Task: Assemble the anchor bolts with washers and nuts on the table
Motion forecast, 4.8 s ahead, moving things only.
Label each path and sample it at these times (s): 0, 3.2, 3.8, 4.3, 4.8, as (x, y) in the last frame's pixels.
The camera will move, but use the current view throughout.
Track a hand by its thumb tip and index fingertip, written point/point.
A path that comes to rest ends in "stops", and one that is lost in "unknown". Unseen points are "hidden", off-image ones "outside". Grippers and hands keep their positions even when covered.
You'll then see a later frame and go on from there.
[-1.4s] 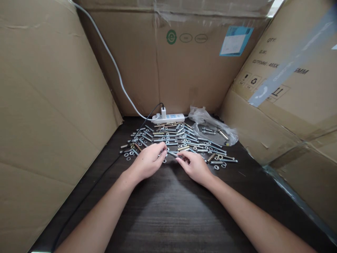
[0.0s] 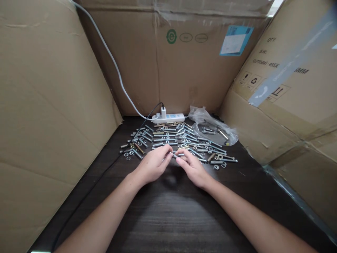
silver anchor bolt: (178, 157) hidden hidden (231, 142) (179, 161)
left hand: (172, 154)/(172, 156) (172, 168)/(171, 167) (173, 168)/(170, 168) (174, 159)/(171, 163) (173, 156)/(174, 161)

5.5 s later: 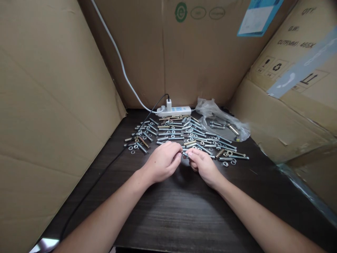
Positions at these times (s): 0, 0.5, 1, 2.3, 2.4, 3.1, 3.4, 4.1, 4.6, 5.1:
silver anchor bolt: (187, 155) (188, 155) (187, 156) (189, 155) (189, 156) (190, 155) (192, 158) stops
left hand: (181, 154)/(182, 157) (181, 154)/(183, 157) (185, 159)/(187, 159) (181, 158)/(180, 155) (182, 159)/(181, 156) (183, 159)/(187, 154) (185, 157)/(184, 157) (184, 157)/(185, 156) (185, 155)/(183, 158) (181, 156)/(187, 148)

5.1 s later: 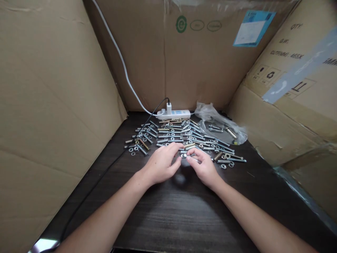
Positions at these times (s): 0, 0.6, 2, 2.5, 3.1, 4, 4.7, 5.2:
left hand: (180, 158)/(186, 150) (181, 161)/(187, 154) (183, 162)/(189, 158) (183, 160)/(185, 158) (183, 157)/(183, 161) (183, 160)/(187, 157) (184, 161)/(187, 158) (185, 160)/(184, 160)

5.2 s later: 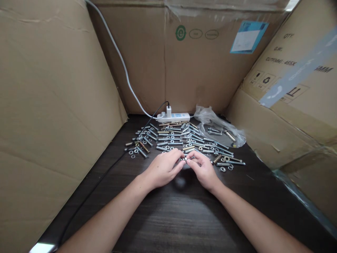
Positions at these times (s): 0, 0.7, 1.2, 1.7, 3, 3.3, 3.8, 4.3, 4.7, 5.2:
silver anchor bolt: (191, 160) (188, 154) (187, 159) (178, 159) stops
silver hex nut: (185, 159) (186, 157) (187, 156) (177, 158) stops
left hand: (185, 163)/(184, 163) (171, 125)/(171, 127) (186, 159)/(189, 158) (190, 162)/(188, 169) (182, 165)/(179, 168) (182, 163)/(181, 165) (182, 161)/(179, 164) (182, 164)/(179, 166) (181, 165)/(177, 168) (183, 163)/(180, 165)
right hand: (186, 160)/(188, 163) (190, 154)/(189, 155) (189, 158)/(189, 157) (181, 166)/(178, 157) (181, 164)/(178, 153) (180, 161)/(178, 158) (182, 158)/(176, 157) (179, 162)/(178, 156) (177, 162)/(180, 158) (182, 159)/(176, 160)

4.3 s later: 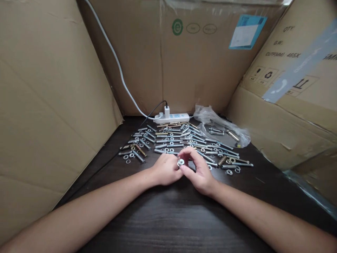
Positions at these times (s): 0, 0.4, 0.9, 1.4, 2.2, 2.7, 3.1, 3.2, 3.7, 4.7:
silver anchor bolt: (180, 164) (180, 163) (180, 165) (179, 164) (179, 162) (178, 161) (180, 154) (180, 154) (217, 132) (215, 127)
silver hex nut: (181, 162) (181, 161) (180, 163) (180, 162) (180, 160) (179, 158) (182, 149) (183, 149) (212, 132) (210, 126)
silver washer: (181, 163) (180, 162) (180, 164) (180, 163) (179, 161) (179, 159) (182, 150) (182, 151) hidden hidden
right hand: (181, 166)/(179, 159) (179, 166)/(181, 161) (184, 162)/(177, 163) (184, 163)/(176, 162) (183, 160)/(176, 161) (179, 161)/(178, 159) (179, 159)/(179, 158) (182, 155)/(181, 154) (220, 135)/(219, 133) (216, 135)/(212, 128)

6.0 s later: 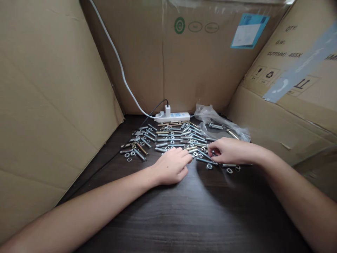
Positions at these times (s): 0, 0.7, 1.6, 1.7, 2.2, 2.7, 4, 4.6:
long silver anchor bolt: (207, 162) (207, 162) (206, 156) (205, 156) (199, 152) (194, 158) stops
left hand: (186, 168)/(188, 166) (184, 159)/(182, 157) (186, 159)/(185, 157) (185, 159)/(185, 157) (185, 155)/(185, 153) (185, 152)/(188, 142) (193, 170)/(196, 148) (193, 170)/(197, 149)
right hand: (215, 159)/(213, 160) (206, 161)/(205, 161) (207, 157)/(206, 157) (207, 157)/(206, 157) (205, 156)/(205, 158) (195, 162)/(197, 163) (199, 157)/(195, 160) (193, 161)/(193, 164)

